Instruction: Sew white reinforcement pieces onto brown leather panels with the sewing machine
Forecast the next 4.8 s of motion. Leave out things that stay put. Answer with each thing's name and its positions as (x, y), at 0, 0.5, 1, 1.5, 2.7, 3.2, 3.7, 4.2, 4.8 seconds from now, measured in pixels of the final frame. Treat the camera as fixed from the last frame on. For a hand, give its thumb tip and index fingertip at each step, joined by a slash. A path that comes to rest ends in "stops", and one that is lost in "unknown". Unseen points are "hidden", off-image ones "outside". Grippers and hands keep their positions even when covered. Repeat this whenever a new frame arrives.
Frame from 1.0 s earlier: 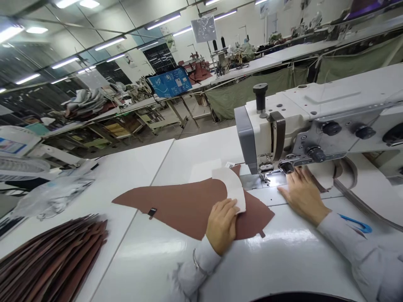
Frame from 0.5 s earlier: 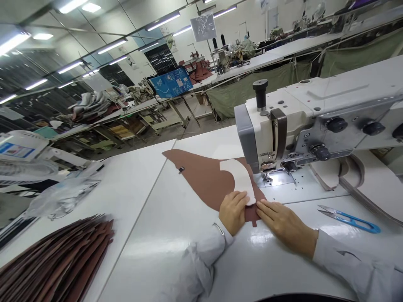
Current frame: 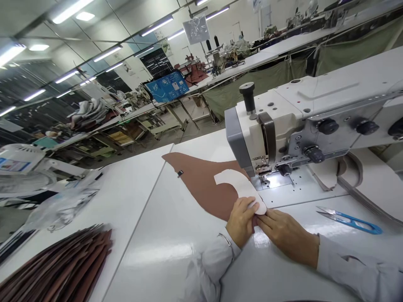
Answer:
brown leather panel: (208, 186) (207, 186) (206, 184) (217, 168) (219, 165) stops
curved white reinforcement piece: (242, 184) (242, 183) (241, 181) (249, 175) (251, 176) (266, 190) (265, 186) (246, 176) (246, 175)
left hand: (252, 211)/(261, 206) (253, 212)/(261, 206) (252, 211)/(261, 206) (259, 196)/(267, 194) (263, 192)/(267, 190) (269, 194)/(267, 191) (264, 189)/(262, 192) (265, 189)/(264, 191) (265, 193)/(266, 190)
right hand: (265, 225)/(257, 224) (266, 226)/(255, 220) (266, 223)/(254, 219) (267, 207)/(261, 208) (266, 207)/(259, 206) (262, 215)/(254, 207) (262, 214)/(251, 203) (271, 211)/(264, 208) (278, 197)/(269, 193)

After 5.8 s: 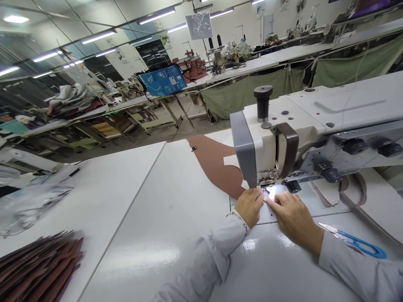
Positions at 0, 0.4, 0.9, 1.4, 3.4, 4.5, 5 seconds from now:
brown leather panel: (217, 168) (214, 165) (214, 162) (213, 159) hidden hidden hidden
curved white reinforcement piece: (242, 180) (239, 164) (224, 157) (227, 153) hidden hidden hidden
left hand: (263, 202)/(265, 198) (256, 195)/(261, 194) (250, 193)/(260, 191) (242, 190)/(244, 186) unknown
right hand: (278, 206)/(269, 203) (277, 202)/(268, 197) (277, 202)/(266, 195) (277, 203)/(271, 204) unknown

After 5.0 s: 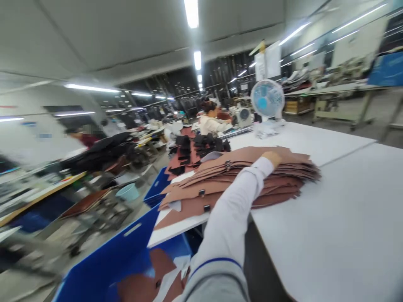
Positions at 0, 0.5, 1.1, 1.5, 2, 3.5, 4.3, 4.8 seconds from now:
brown leather panel: hidden (324, 198) outside hidden hidden outside outside outside

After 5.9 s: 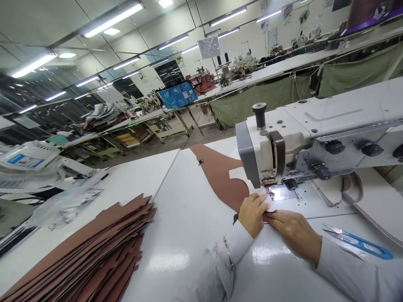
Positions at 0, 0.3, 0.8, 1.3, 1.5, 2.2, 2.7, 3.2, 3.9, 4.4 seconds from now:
brown leather panel: (223, 179) (223, 178) (224, 177) (225, 175) (226, 174) (225, 170) (224, 170) (224, 168) (221, 168) (218, 165)
curved white reinforcement piece: (251, 186) (251, 186) (252, 185) (252, 186) (270, 199) (269, 197) (251, 189) (249, 184) (237, 164) (240, 162)
left hand: (263, 209)/(270, 208) (265, 210)/(271, 208) (266, 207)/(270, 207) (267, 205)/(270, 205) (269, 204)/(271, 206) (264, 199)/(266, 203) (271, 201)/(268, 203) (262, 201)/(270, 199) (259, 198)/(267, 194) (249, 190)/(251, 184)
right hand: (272, 220)/(267, 223) (275, 220)/(270, 224) (272, 216)/(270, 222) (270, 214)/(268, 220) (268, 230)/(258, 219) (255, 229)/(255, 210) (274, 217)/(268, 209) (282, 206)/(274, 201) stops

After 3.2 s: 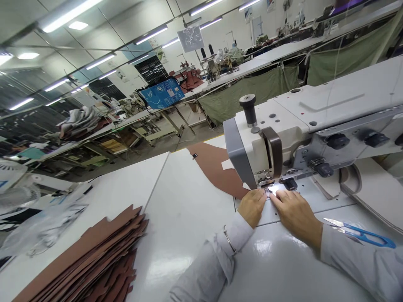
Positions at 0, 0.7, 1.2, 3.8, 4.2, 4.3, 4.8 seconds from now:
curved white reinforcement piece: (245, 185) (231, 164) (234, 161) hidden hidden hidden hidden
brown leather panel: hidden hidden hidden (54, 267) (181, 239) (205, 234) (223, 222)
left hand: (261, 201)/(268, 197) (257, 198)/(265, 192) (246, 190)/(247, 184) (63, 262)/(49, 277) (200, 281)/(209, 270) (224, 299)/(226, 282) outside
right hand: (282, 204)/(272, 199) (282, 203)/(273, 200) (281, 203)/(274, 200) (278, 215)/(276, 209) (272, 244)/(260, 229) (268, 280)/(254, 249) outside

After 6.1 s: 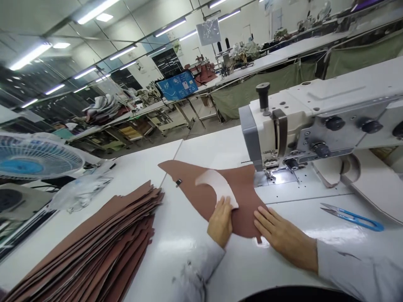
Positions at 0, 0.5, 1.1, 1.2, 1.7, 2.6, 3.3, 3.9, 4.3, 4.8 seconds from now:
brown leather panel: (211, 191) (219, 172) (221, 171) (221, 171) (220, 170) (225, 163) (226, 162) stops
curved white reinforcement piece: (219, 183) (248, 172) (250, 174) (249, 173) (251, 173) (254, 171) (254, 171) (270, 182) (270, 181) (253, 173)
left hand: (227, 211)/(234, 201) (258, 199)/(264, 196) (259, 199)/(266, 197) (259, 200)/(266, 197) (260, 198)/(267, 194) (264, 192)/(271, 190) (268, 190)/(270, 189) stops
right hand: (265, 234)/(253, 223) (270, 209)/(261, 209) (268, 209)/(264, 212) (268, 209)/(264, 212) (270, 204)/(267, 210) (271, 197)/(270, 203) (270, 199)/(265, 202) (258, 209)/(258, 197) (257, 211)/(257, 198) (283, 197)/(274, 191)

